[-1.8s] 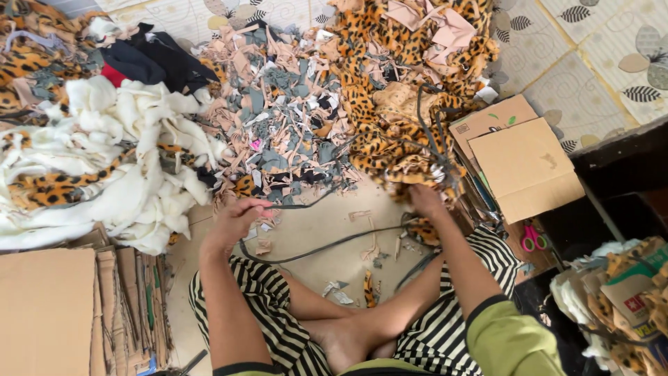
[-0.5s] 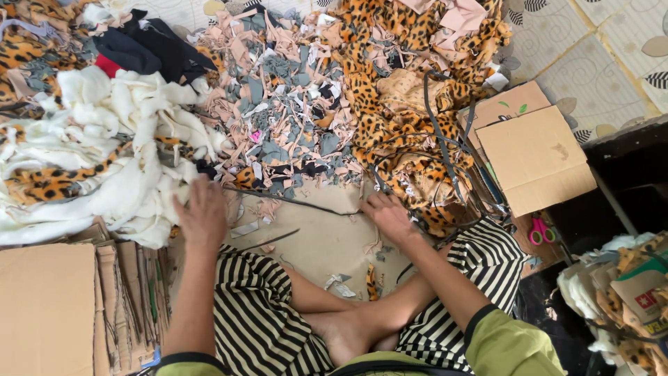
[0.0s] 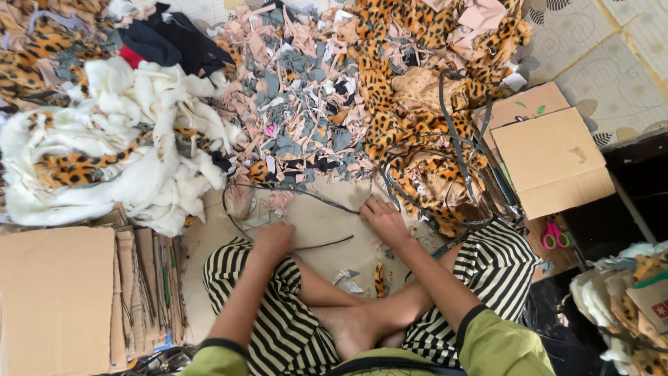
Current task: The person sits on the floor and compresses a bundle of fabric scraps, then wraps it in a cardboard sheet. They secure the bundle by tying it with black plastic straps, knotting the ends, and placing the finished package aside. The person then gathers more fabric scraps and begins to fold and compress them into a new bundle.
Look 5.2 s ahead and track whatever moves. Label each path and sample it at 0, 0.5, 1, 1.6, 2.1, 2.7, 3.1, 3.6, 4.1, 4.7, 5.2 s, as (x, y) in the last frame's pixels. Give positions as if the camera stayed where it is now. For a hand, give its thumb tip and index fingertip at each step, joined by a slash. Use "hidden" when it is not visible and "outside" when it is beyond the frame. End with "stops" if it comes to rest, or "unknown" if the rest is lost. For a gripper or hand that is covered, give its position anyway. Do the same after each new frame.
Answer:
black plastic strap: (292, 189) (290, 186) (300, 191) (315, 230) (316, 226) (334, 200) (339, 212) (330, 216) stops
black plastic strap: (430, 252) (430, 252) (430, 252) (430, 252) (430, 252) (430, 252) (430, 252) (422, 255) (397, 259) (363, 212) (347, 188)
left hand: (290, 238)/(288, 237) (268, 231)/(261, 225) (179, 206)/(181, 225) (307, 235)/(307, 209) (311, 237)/(306, 211) (268, 217)/(272, 216) (324, 225)/(324, 213) (384, 232)/(380, 206) (381, 231)/(384, 208) (326, 253)/(381, 261) (237, 143)/(255, 138)
right hand: (360, 215)/(365, 214) (358, 219)/(366, 216) (361, 223)/(359, 220) (362, 189)/(360, 180) (407, 151)/(406, 135) (509, 153)/(505, 148) (458, 197)/(463, 190) (420, 228)/(418, 228) (381, 337)/(386, 335) (395, 210)/(382, 216) (381, 208)/(378, 218)

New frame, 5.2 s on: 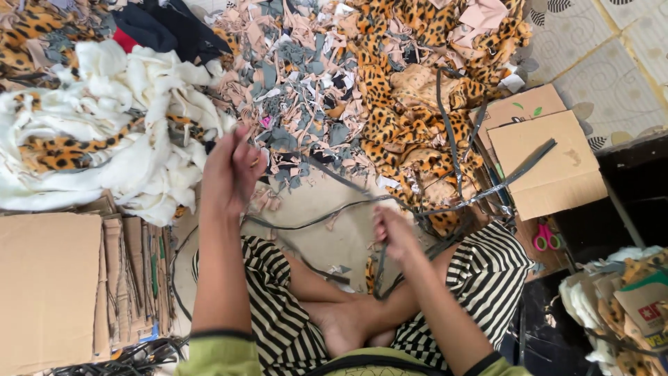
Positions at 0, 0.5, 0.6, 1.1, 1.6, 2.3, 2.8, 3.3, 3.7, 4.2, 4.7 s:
black plastic strap: (344, 183) (318, 182) (304, 180) (307, 188) (305, 191) (365, 175) (351, 169) (355, 158) (324, 150) (315, 114) (354, 148)
left hand: (232, 133)/(251, 130) (311, 65)/(308, 67) (313, 71)/(315, 77) (310, 84)/(306, 88) (310, 86)/(304, 88) (306, 107)/(314, 97) (334, 117)/(330, 99) (371, 261)/(375, 259) (366, 277)/(368, 260) (368, 279)/(366, 260) (356, 252)/(344, 242)
right hand: (378, 206)/(374, 216) (347, 243)/(343, 245) (353, 239)/(350, 233) (373, 279)/(372, 272) (389, 266)/(376, 257) (351, 304)/(339, 306) (333, 129)/(328, 122) (323, 116)/(313, 115) (308, 69)/(304, 70) (306, 29)/(300, 18) (383, 200)/(389, 196)

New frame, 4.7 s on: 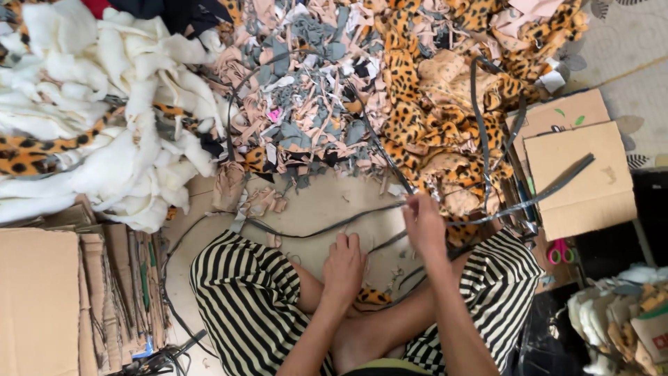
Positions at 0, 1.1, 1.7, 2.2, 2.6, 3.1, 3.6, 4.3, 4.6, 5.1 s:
black plastic strap: (399, 178) (379, 201) (367, 192) (352, 189) (349, 183) (357, 235) (350, 180) (360, 196) (361, 200) (363, 192)
left hand: (366, 258)/(354, 247) (366, 220)/(372, 202) (366, 206)/(356, 185) (359, 208)/(350, 199) (362, 220)/(356, 193) (362, 220)/(356, 195) (360, 221)/(355, 194) (360, 224)/(363, 199) stops
right hand: (400, 206)/(407, 202) (353, 255)/(349, 254) (358, 257)/(353, 257) (360, 250)/(353, 249) (361, 183)/(347, 178) (341, 154)/(335, 131) (335, 135)/(310, 111) (366, 322)/(356, 301) outside outside

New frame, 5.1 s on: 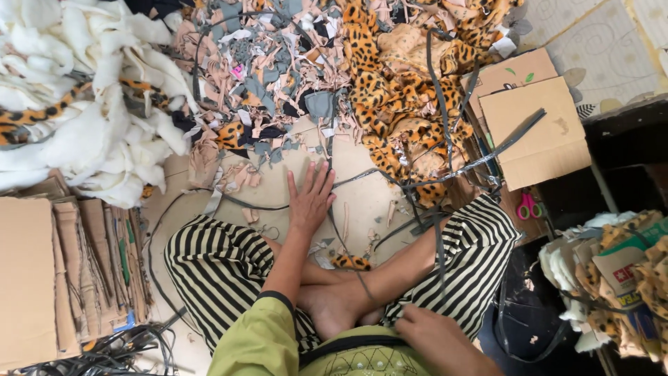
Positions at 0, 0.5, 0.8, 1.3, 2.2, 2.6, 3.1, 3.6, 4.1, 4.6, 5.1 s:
black plastic strap: (336, 186) (336, 186) (336, 186) (336, 186) (336, 186) (336, 186) (336, 186) (336, 186) (336, 186) (336, 186) (256, 210)
black plastic strap: (330, 162) (329, 164) (328, 161) (329, 157) (329, 181) (329, 181) (329, 181) (329, 181) (329, 181) (323, 142) (312, 128)
plain square cardboard sheet: (534, 133) (534, 133) (534, 133) (534, 133) (534, 137) (570, 139) (583, 90) (422, 88) (320, 188) (322, 199) (324, 199)
left hand: (335, 196)/(335, 170) (335, 196)/(333, 170) (332, 195)/(332, 171) (342, 181)/(344, 176) (476, 118)/(482, 93) (495, 114)/(497, 91) (491, 104)/(500, 89) (356, 140)/(348, 131) (285, 231)/(274, 227) (285, 235)/(275, 231) (281, 233)/(276, 233)
right hand: (404, 341)/(400, 334) (398, 302)/(388, 302) (333, 201)/(322, 187) (380, 174)/(373, 162) (536, 180)/(565, 177) (571, 195)/(601, 186) (597, 148)/(632, 130) (473, 122)/(483, 98) (364, 188)/(361, 174) (320, 132)/(323, 128) (339, 151)/(339, 142)

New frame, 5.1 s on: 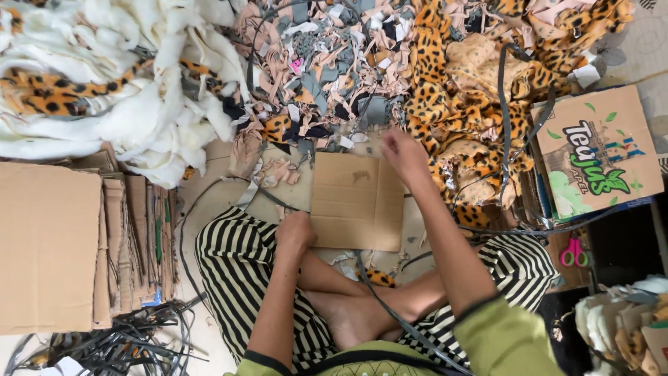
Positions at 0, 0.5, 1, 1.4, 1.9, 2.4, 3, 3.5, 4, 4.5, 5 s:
black plastic strap: (360, 131) (359, 261) (359, 261) (359, 261) (353, 150) (347, 148) stops
leopard-print fabric piece with beige backing: hidden hidden hidden hidden hidden hidden hidden (474, 67) (467, 63) (438, 128) (471, 125)
left hand: (308, 230)/(304, 228) (305, 226)/(302, 225) (330, 224)/(333, 192) (326, 225)/(330, 187) (328, 235)/(331, 191) (328, 223)/(332, 190) (329, 208)/(332, 188) (347, 211)/(347, 188) (430, 194)/(425, 166) (444, 177)/(429, 146) (422, 134)/(433, 135)
right hand: (382, 157)/(384, 148) (413, 192)/(415, 189) (376, 228)/(357, 199) (364, 195)/(355, 186) (350, 144)/(352, 144) (358, 210)/(340, 179) (377, 177)/(370, 162) (411, 141)/(409, 132) (454, 104)/(451, 99) (433, 179)/(431, 156) (506, 130)/(528, 90)

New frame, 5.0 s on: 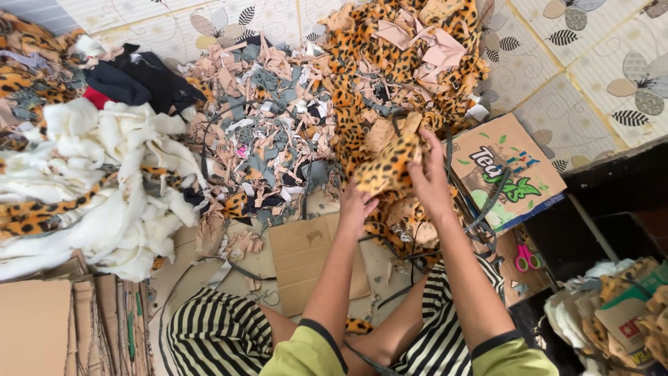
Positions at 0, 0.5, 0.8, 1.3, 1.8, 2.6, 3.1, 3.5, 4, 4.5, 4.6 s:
leopard-print fabric piece with beige backing: (390, 165) (327, 253) (336, 264) (305, 258) (307, 255) (299, 255) (304, 252) (304, 253) (300, 252) (295, 250) (295, 250)
orange leopard-print fabric piece: hidden (315, 280) (302, 303) (312, 347) (313, 352) (311, 331) (311, 335) (307, 346) (297, 334) (286, 304) (285, 307)
left hand: (355, 180)/(368, 179) (303, 251)/(308, 241) (294, 286)/(304, 291) (311, 325)/(315, 308) (317, 333)/(325, 320) (317, 297)/(304, 277) (302, 305)/(304, 302) (308, 320)/(304, 315) (300, 306)/(285, 292) (279, 282)/(267, 259) (279, 284)/(272, 260)
right hand: (410, 164)/(416, 132) (356, 245)/(351, 234) (345, 248)/(335, 237) (325, 286)/(307, 285) (318, 238)/(320, 231) (286, 231)/(276, 223) (283, 258)/(275, 240) (280, 287)/(273, 255) (317, 252)/(316, 235) (319, 253)/(325, 230) (318, 253)/(315, 233)

